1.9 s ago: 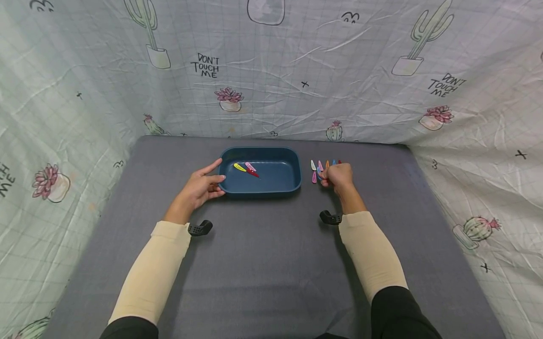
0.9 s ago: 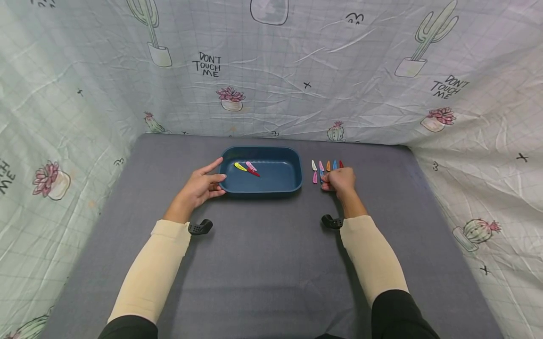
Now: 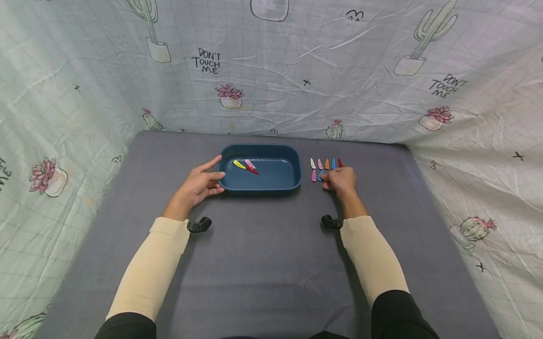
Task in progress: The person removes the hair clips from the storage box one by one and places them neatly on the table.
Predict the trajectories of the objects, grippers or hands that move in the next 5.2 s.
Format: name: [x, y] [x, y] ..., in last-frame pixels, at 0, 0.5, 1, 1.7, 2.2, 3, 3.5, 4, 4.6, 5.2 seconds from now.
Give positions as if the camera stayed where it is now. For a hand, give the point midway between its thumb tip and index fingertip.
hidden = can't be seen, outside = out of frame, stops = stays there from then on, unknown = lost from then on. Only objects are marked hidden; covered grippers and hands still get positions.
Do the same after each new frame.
red hair clip: [252, 170] [252, 170] [252, 170] [252, 170] [248, 170] [248, 169] [250, 167] [255, 161] [271, 155] [292, 153]
right hand: [323, 177] [314, 166] [288, 162] [264, 166] [250, 167] [252, 171] [253, 168] [258, 165] [272, 160] [291, 157]

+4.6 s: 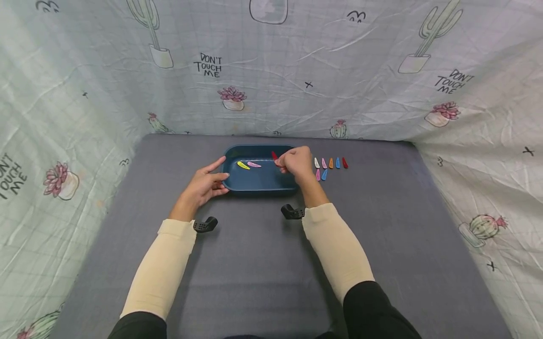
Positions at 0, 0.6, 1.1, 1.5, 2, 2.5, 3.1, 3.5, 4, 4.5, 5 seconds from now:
red hair clip: [275, 156] [296, 154] [312, 156] [321, 158] [331, 165] [333, 168] [332, 170] stops
right hand: [276, 161] [295, 158] [312, 160] [321, 162] [330, 168] [333, 171] [332, 173] stops

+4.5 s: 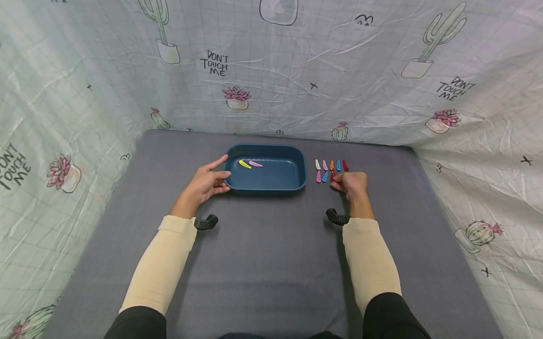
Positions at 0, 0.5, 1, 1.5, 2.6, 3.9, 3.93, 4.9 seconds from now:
right hand: [334, 177] [333, 178] [333, 179] [333, 180] [311, 159] [264, 164] [263, 164] [256, 163]

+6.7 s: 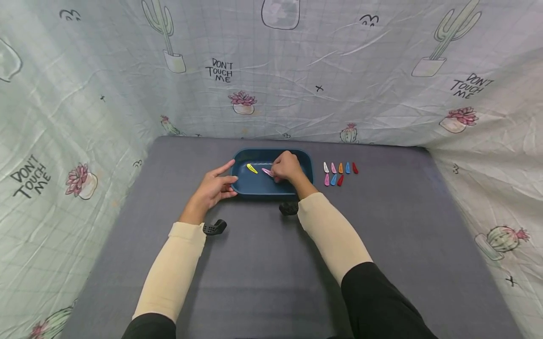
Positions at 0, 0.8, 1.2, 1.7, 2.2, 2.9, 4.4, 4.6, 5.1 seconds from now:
light pink hair clip: [267, 171] [274, 165] [279, 164] [287, 162] [299, 162] [316, 166] [340, 170] [343, 172] [349, 175]
right hand: [270, 173] [278, 167] [284, 166] [291, 165] [303, 165] [319, 168] [343, 174] [346, 175] [352, 178]

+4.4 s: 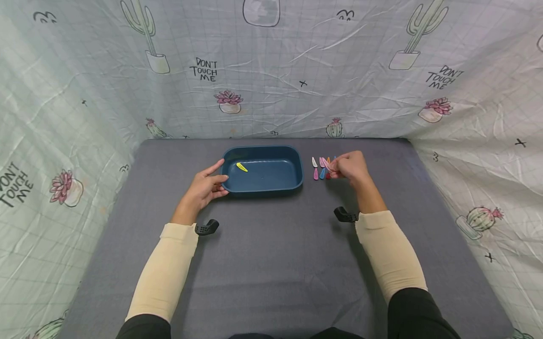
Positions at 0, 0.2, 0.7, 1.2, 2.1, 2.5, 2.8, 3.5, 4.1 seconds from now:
light pink hair clip: [327, 164] [330, 166] [335, 168] [337, 171] [338, 172] stops
right hand: [330, 167] [332, 168] [338, 171] [339, 174] [340, 175] [339, 175] [338, 175] [339, 172] [306, 161]

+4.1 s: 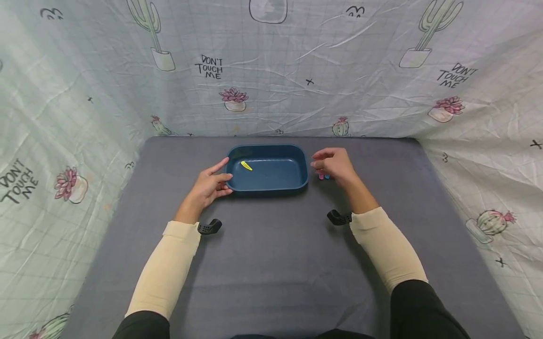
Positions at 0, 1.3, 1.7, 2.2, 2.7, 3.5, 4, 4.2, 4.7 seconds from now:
yellow hair clip: [246, 165] [246, 165] [246, 165] [245, 166] [244, 166] [246, 167] [252, 158] [255, 157] [264, 152]
right hand: [311, 161] [265, 162] [252, 164] [248, 162] [246, 165] [251, 169] [257, 163] [260, 160] [269, 158]

